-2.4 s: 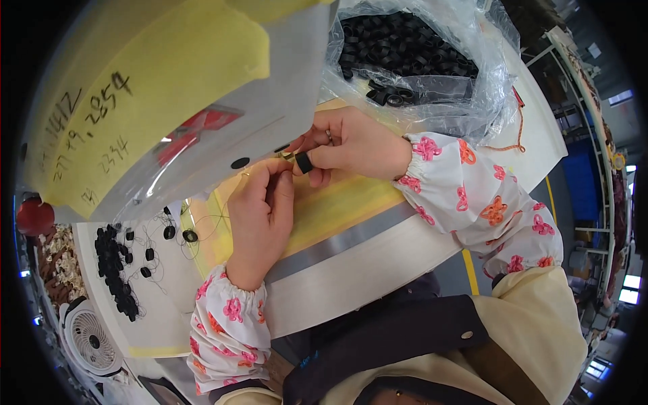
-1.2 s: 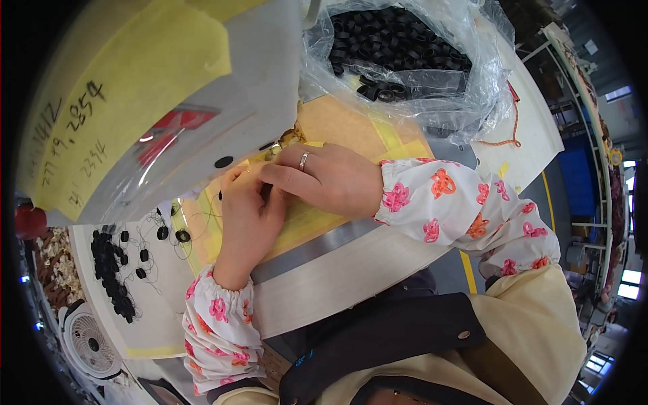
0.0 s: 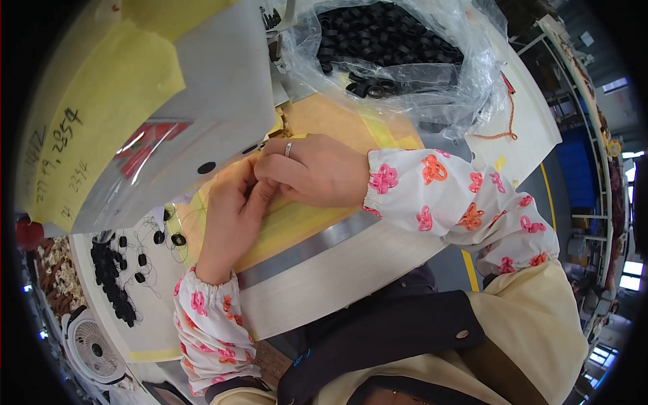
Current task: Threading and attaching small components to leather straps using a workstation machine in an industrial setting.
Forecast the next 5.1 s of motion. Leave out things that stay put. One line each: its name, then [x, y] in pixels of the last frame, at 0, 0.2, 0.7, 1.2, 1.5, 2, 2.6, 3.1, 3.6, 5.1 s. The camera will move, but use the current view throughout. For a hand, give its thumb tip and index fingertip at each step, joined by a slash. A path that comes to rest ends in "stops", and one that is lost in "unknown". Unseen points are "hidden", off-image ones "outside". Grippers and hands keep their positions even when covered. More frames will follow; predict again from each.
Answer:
left hand: [276, 180]/[273, 174] [274, 182]/[265, 175] [275, 180]/[274, 180] [262, 163]/[256, 159] [260, 162]/[251, 161] [257, 156]/[251, 153] [259, 154]/[249, 156] [256, 157]/[247, 164] [251, 158]/[244, 163] [258, 161]/[249, 162]
right hand: [281, 186]/[257, 172] [286, 187]/[260, 172] [288, 182]/[274, 175] [277, 159]/[277, 147] [275, 152]/[277, 143] [279, 144]/[286, 136] [282, 140]/[284, 132] [278, 139]/[281, 135] [279, 142]/[288, 134] [277, 148]/[282, 140]

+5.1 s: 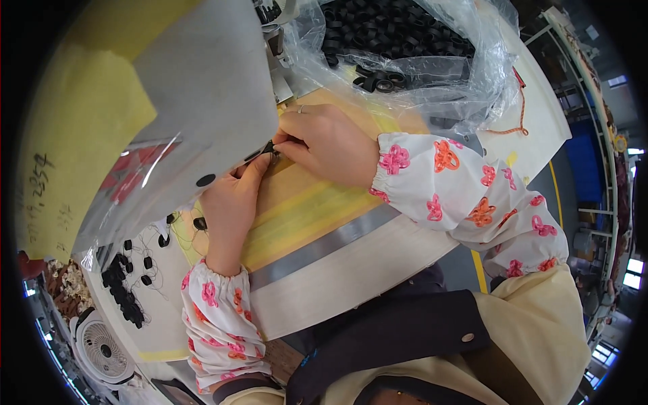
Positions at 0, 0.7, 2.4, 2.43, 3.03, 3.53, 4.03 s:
small black leather loop: [268, 148] [274, 150] [205, 195] stops
small black leather loop: hidden hidden hidden hidden [308, 138] [284, 170] hidden
left hand: [262, 160]/[253, 160] [265, 155]/[259, 161] [193, 213]/[194, 216] [197, 208]/[197, 207] [257, 166]/[243, 175] [262, 174]/[266, 171] [288, 180]/[277, 180]
right hand: [282, 147]/[287, 138] [287, 144]/[289, 133] [337, 43]/[336, 34] [337, 43]/[335, 34] [313, 135]/[301, 125] [291, 172]/[284, 158] [290, 180]/[280, 175]

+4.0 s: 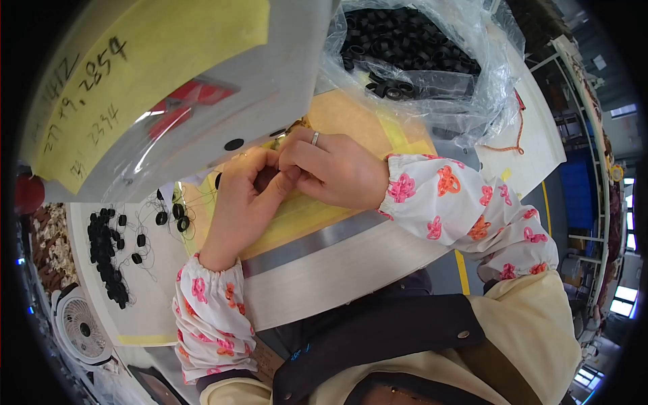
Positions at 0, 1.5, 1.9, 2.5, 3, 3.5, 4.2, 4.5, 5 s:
small black leather loop: hidden hidden hidden hidden hidden hidden [319, 169] [323, 151] [323, 130]
left hand: [295, 171]/[284, 170] [271, 143]/[261, 141] [270, 145]/[260, 142] [272, 148]/[261, 147] [272, 138]/[259, 145] [294, 174]/[295, 167] [298, 154]/[292, 160] [295, 157]/[287, 166] [305, 150]/[304, 144]
right hand: [297, 172]/[289, 164] [292, 135]/[297, 130] [294, 136]/[300, 127] [291, 136]/[300, 128] [294, 131]/[307, 124] [299, 148]/[307, 139] [323, 178]/[320, 169] [328, 159]/[321, 149] [331, 129]/[336, 118]

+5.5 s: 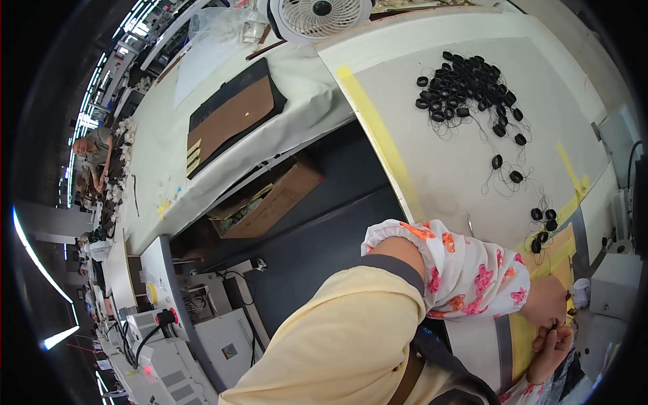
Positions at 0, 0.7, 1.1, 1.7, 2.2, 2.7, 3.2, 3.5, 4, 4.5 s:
small black leather loop: [554, 326] [547, 314] [542, 310] [545, 296] [546, 297] [546, 296] [547, 289] [548, 287] [550, 292] [542, 260]
left hand: [547, 324]/[549, 321] [542, 316]/[542, 303] [540, 309]/[542, 299] [548, 301]/[539, 289] [554, 299]/[551, 287] [553, 301]/[551, 287] [552, 295]/[547, 282] [551, 292]/[546, 280] [551, 301]/[542, 288] [551, 254]/[545, 246]
right hand: [555, 326]/[555, 331] [545, 323]/[550, 321] [542, 322]/[547, 320] [552, 317]/[555, 316] [556, 316]/[557, 318] [556, 317]/[557, 318] [556, 314]/[556, 315] [557, 313]/[555, 314] [552, 313]/[554, 318] [578, 331]/[584, 329]

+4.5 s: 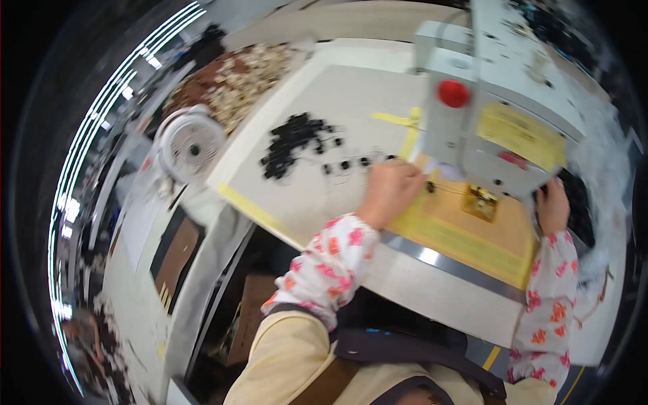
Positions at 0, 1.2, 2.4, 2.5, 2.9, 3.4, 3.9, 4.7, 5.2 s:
small black leather loop: [430, 187] [454, 182] stops
small black leather loop: hidden hidden hidden hidden [486, 211] [480, 209] [472, 224] [466, 220] [466, 213]
left hand: [420, 177]/[412, 178] [478, 201]/[474, 198] [474, 208]/[469, 205] [474, 206]/[469, 204] [464, 197]/[459, 191] [465, 197]/[457, 194] [463, 227]/[470, 213] [465, 233]/[464, 222] [473, 222]/[463, 216]
right hand: [539, 186]/[541, 178] [535, 194]/[533, 189] [544, 214]/[546, 205] [542, 214]/[544, 204] [487, 218]/[491, 205] [478, 215]/[483, 202] [478, 225]/[476, 210] [470, 222]/[476, 210] [470, 226]/[474, 211]

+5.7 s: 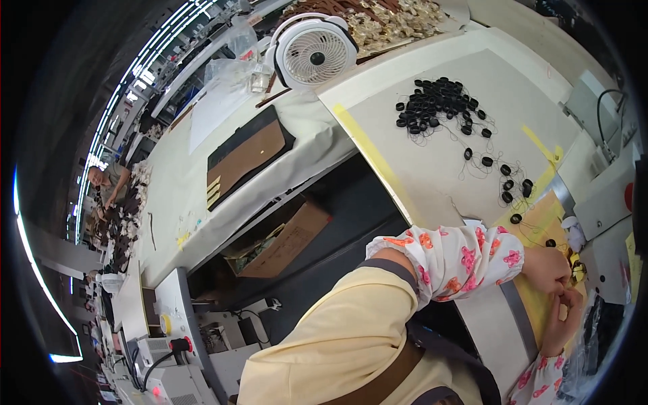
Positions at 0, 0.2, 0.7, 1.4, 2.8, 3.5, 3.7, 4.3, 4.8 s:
small black leather loop: hidden hidden hidden hidden [558, 266] [557, 270] [555, 271] [562, 269] [569, 274]
left hand: [555, 293]/[552, 287] [559, 293]/[557, 288] [560, 295]/[557, 289] [558, 297]/[557, 291] [560, 266]/[555, 256] [559, 269]/[553, 257] [559, 269]/[553, 258] [562, 267]/[554, 256] [557, 275]/[555, 269]
right hand: [559, 298]/[565, 292] [563, 299]/[568, 293] [564, 301]/[569, 295] [563, 304]/[568, 298] [565, 279]/[567, 278] [567, 283]/[569, 286] [565, 283]/[567, 287] [568, 281]/[573, 283] [571, 285]/[572, 291]

